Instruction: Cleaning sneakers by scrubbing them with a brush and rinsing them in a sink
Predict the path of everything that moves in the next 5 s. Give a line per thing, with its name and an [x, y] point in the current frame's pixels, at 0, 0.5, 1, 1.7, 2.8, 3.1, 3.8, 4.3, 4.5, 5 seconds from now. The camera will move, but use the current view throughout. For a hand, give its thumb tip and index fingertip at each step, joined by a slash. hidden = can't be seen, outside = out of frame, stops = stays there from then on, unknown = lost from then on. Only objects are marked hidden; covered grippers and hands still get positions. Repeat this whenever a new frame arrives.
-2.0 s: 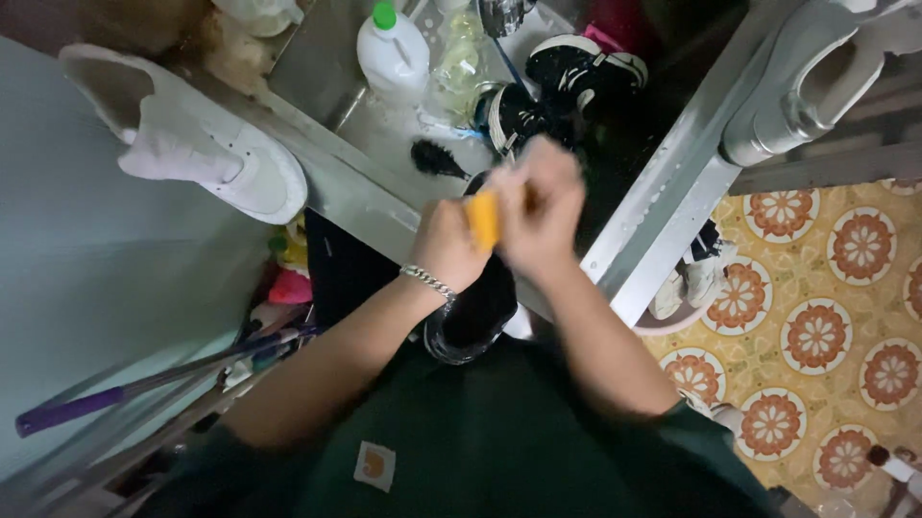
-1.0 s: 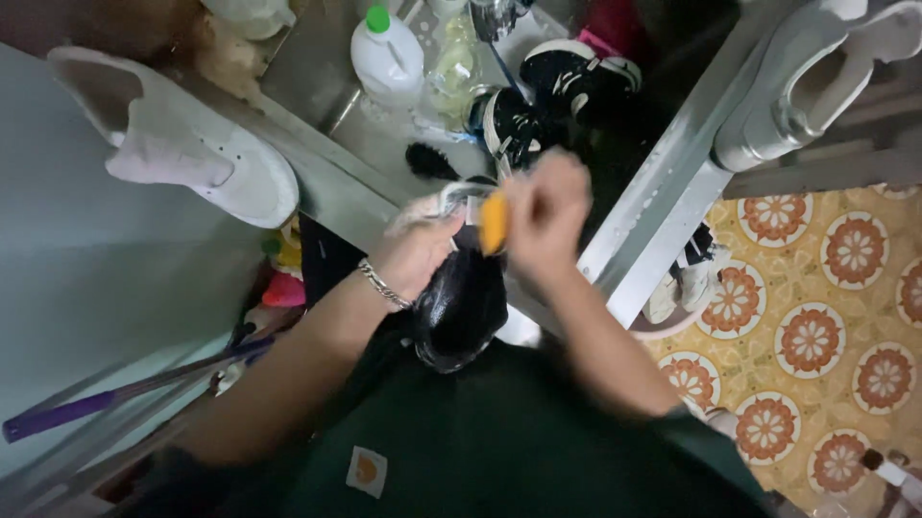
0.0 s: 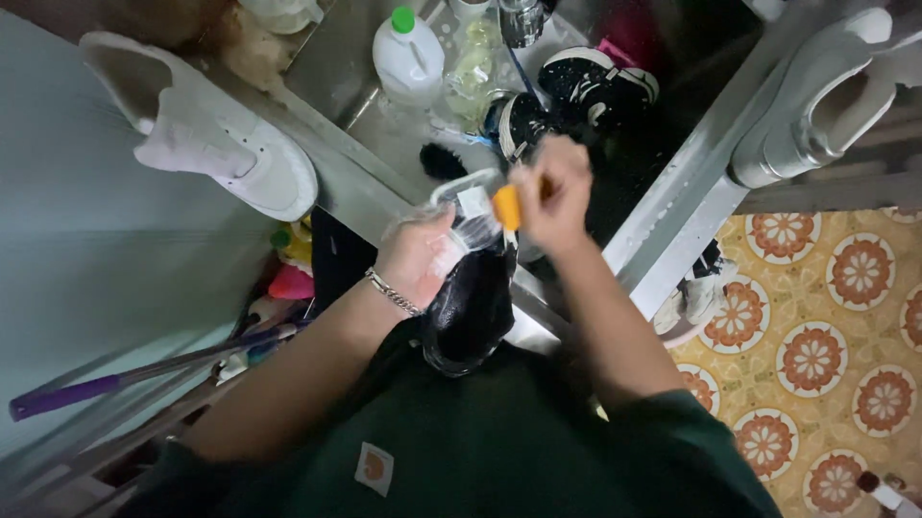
black and white sneaker: [471, 285] [469, 291] [469, 293] [482, 285] [530, 168] [512, 161] [500, 159] [495, 167] [492, 163] [491, 151]
orange scrub brush: [506, 207] [486, 254] [476, 248] [507, 191] hidden hidden hidden hidden hidden [510, 211]
left hand: [464, 191]/[468, 193] [461, 220]/[468, 211] [479, 237]/[480, 206] [491, 251]/[488, 220] outside outside [536, 66]/[525, 57] [548, 38]/[531, 75] [544, 59]/[530, 75] [553, 37]/[531, 64]
right hand: [515, 174]/[520, 199] [481, 224]/[492, 234] [497, 188]/[506, 211] [516, 159]/[528, 187] [542, 143]/[544, 114] [528, 140]/[519, 115] [509, 132]/[527, 93] [493, 136]/[533, 93] [486, 130]/[537, 78] [492, 122]/[516, 83]

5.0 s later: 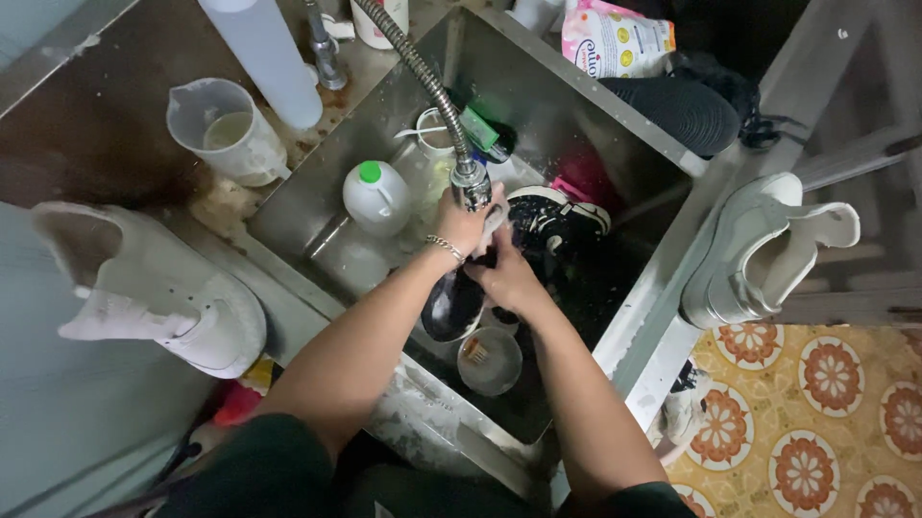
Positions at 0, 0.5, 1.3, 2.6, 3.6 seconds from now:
black and white sneaker: [457, 288] [454, 289] [450, 264] [478, 232] [535, 240]
left hand: [512, 190]/[494, 208] [509, 189]/[491, 207] [458, 173]/[456, 189] [458, 208]/[458, 222] [509, 220]/[526, 205]
right hand: [456, 265]/[480, 227] [450, 257]/[500, 209] [462, 206]/[465, 214] [487, 237]/[512, 193] [543, 229]/[575, 236]

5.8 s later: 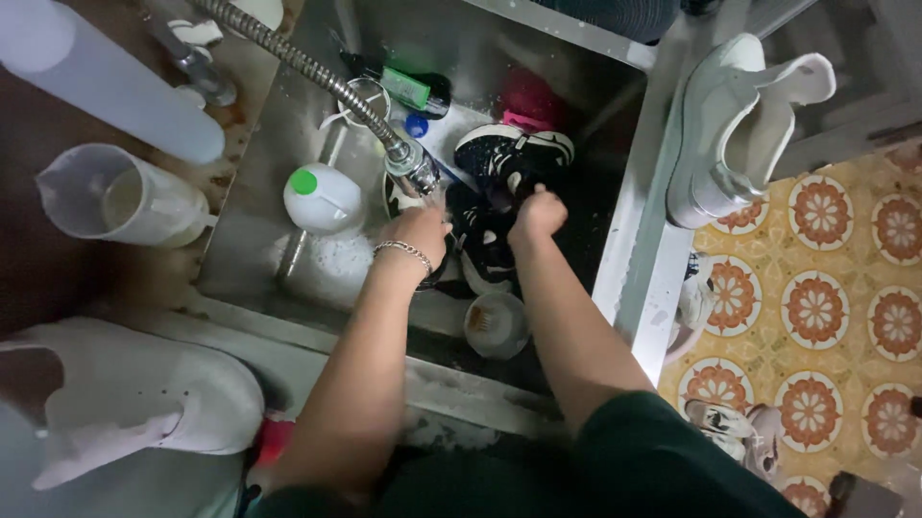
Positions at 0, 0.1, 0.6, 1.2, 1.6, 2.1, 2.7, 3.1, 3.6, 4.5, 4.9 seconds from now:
black and white sneaker: [415, 209] [415, 209] [415, 209] [415, 209] [415, 209] [415, 209] [415, 209] [415, 209] [415, 209] [411, 222] [430, 259]
black shoelaces: [524, 194] [530, 195] [556, 210] [470, 211] [419, 198] [454, 203] [440, 202] [434, 202] [427, 202] [453, 189] [465, 201]
left hand: [453, 225]/[439, 226] [462, 226]/[459, 206] [515, 247]/[523, 217] [455, 208]/[464, 186] [386, 201]/[386, 198] [439, 181]/[449, 184] [424, 149]/[441, 141] [419, 163]/[434, 162] [363, 161]/[386, 151] [420, 207]/[417, 215] [405, 231]/[423, 206]
right hand: [542, 186]/[543, 190] [545, 192]/[546, 191] [607, 170]/[601, 239] [439, 256]/[451, 222] [441, 162]/[413, 162] [449, 121]/[452, 166] [438, 185]/[446, 143] [431, 165]/[432, 139] [413, 184]/[411, 179] [442, 186]/[456, 194] [445, 210]/[477, 207]

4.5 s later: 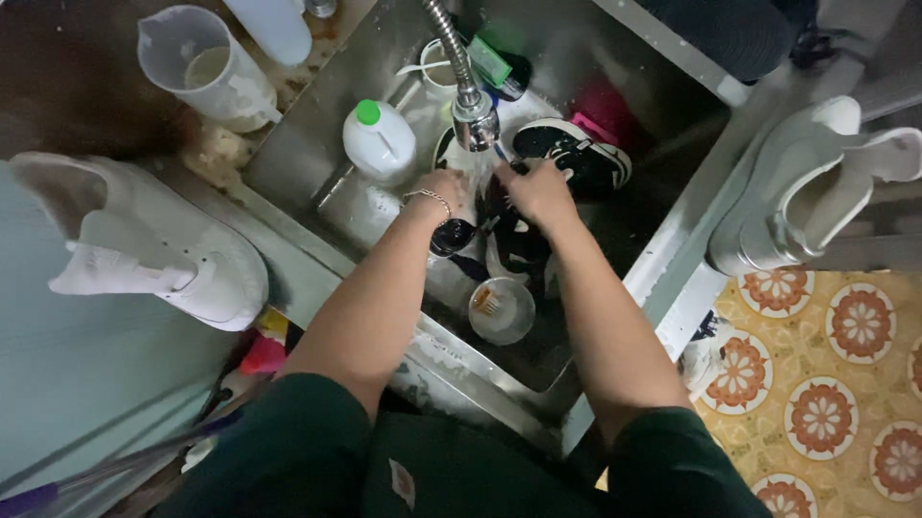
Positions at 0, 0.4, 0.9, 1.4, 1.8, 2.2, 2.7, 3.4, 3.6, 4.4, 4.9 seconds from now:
black and white sneaker: [458, 184] [470, 213] [469, 205] [486, 184] [567, 141] [521, 199] [463, 237] [477, 220] [475, 215] [474, 213] [440, 167]
black shoelaces: [507, 170] [515, 184] [506, 187] [520, 171] [586, 156] [569, 211] [528, 205] [525, 204] [526, 189] [529, 208] [564, 179]
left hand: [468, 182]/[462, 189] [449, 195]/[473, 177] [435, 176]/[457, 151] [449, 154]/[455, 135] [498, 193]/[514, 133] [507, 151]/[493, 147] [508, 145]/[497, 130] [493, 144]/[484, 135] [527, 142]/[505, 130] [492, 126]/[472, 121] [464, 64]/[450, 97]
right hand: [497, 163]/[508, 176] [493, 185]/[524, 195] [490, 203]/[498, 191] [506, 171]/[513, 165] [574, 167]/[612, 117] [557, 169]/[564, 184] [491, 211]/[505, 227] [493, 200]/[505, 205] [489, 195]/[509, 199] [509, 195]/[513, 205] [574, 147]/[556, 148]

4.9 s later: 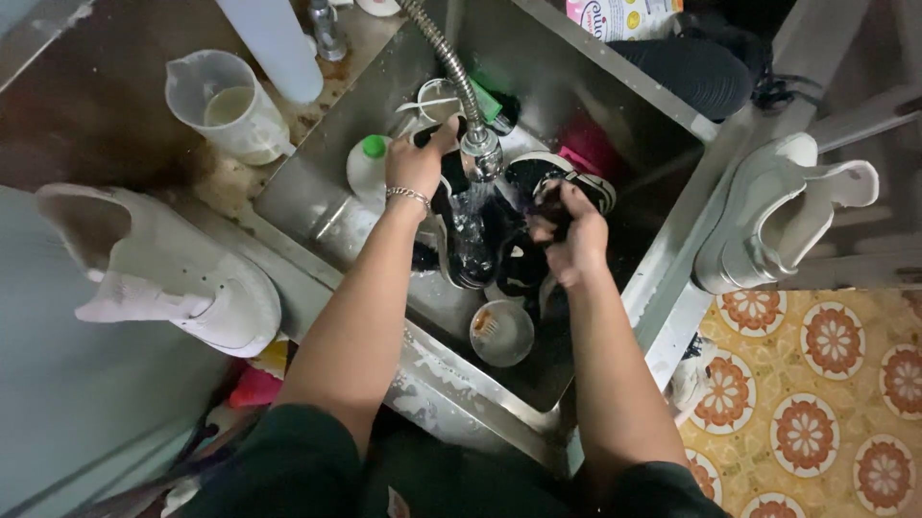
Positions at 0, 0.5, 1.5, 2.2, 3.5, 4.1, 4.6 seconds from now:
black and white sneaker: [465, 209] [463, 204] [479, 224] [472, 212] [469, 241] [489, 201] [460, 232]
black shoelaces: [555, 213] [513, 230] [521, 239] [523, 239] [511, 282] hidden hidden
left hand: [461, 110]/[447, 138] [450, 123]/[437, 148] [463, 154]/[456, 176] [451, 133]/[444, 151] [470, 151]/[464, 149] [492, 218]/[485, 165] [461, 244]/[462, 182]
right hand: [563, 184]/[547, 185] [461, 211]/[459, 201] [463, 255]/[456, 226] [467, 237]/[462, 237] [472, 226]/[484, 234] [502, 220]/[510, 204] [461, 227]/[471, 223]

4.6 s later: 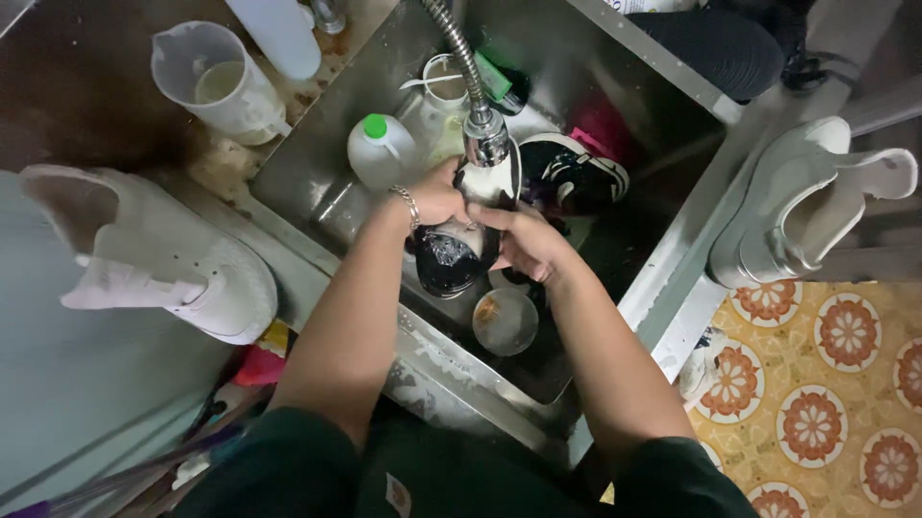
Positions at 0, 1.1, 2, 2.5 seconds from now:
black and white sneaker: [467, 219] [593, 162] [533, 292] [720, 432]
left hand: [467, 230]/[470, 166] [532, 198]/[500, 198] [505, 208]/[485, 216] [641, 308]/[602, 264]
right hand: [467, 214]/[478, 209] [571, 162]/[624, 158] [578, 322]/[552, 293] [747, 509]/[714, 455]

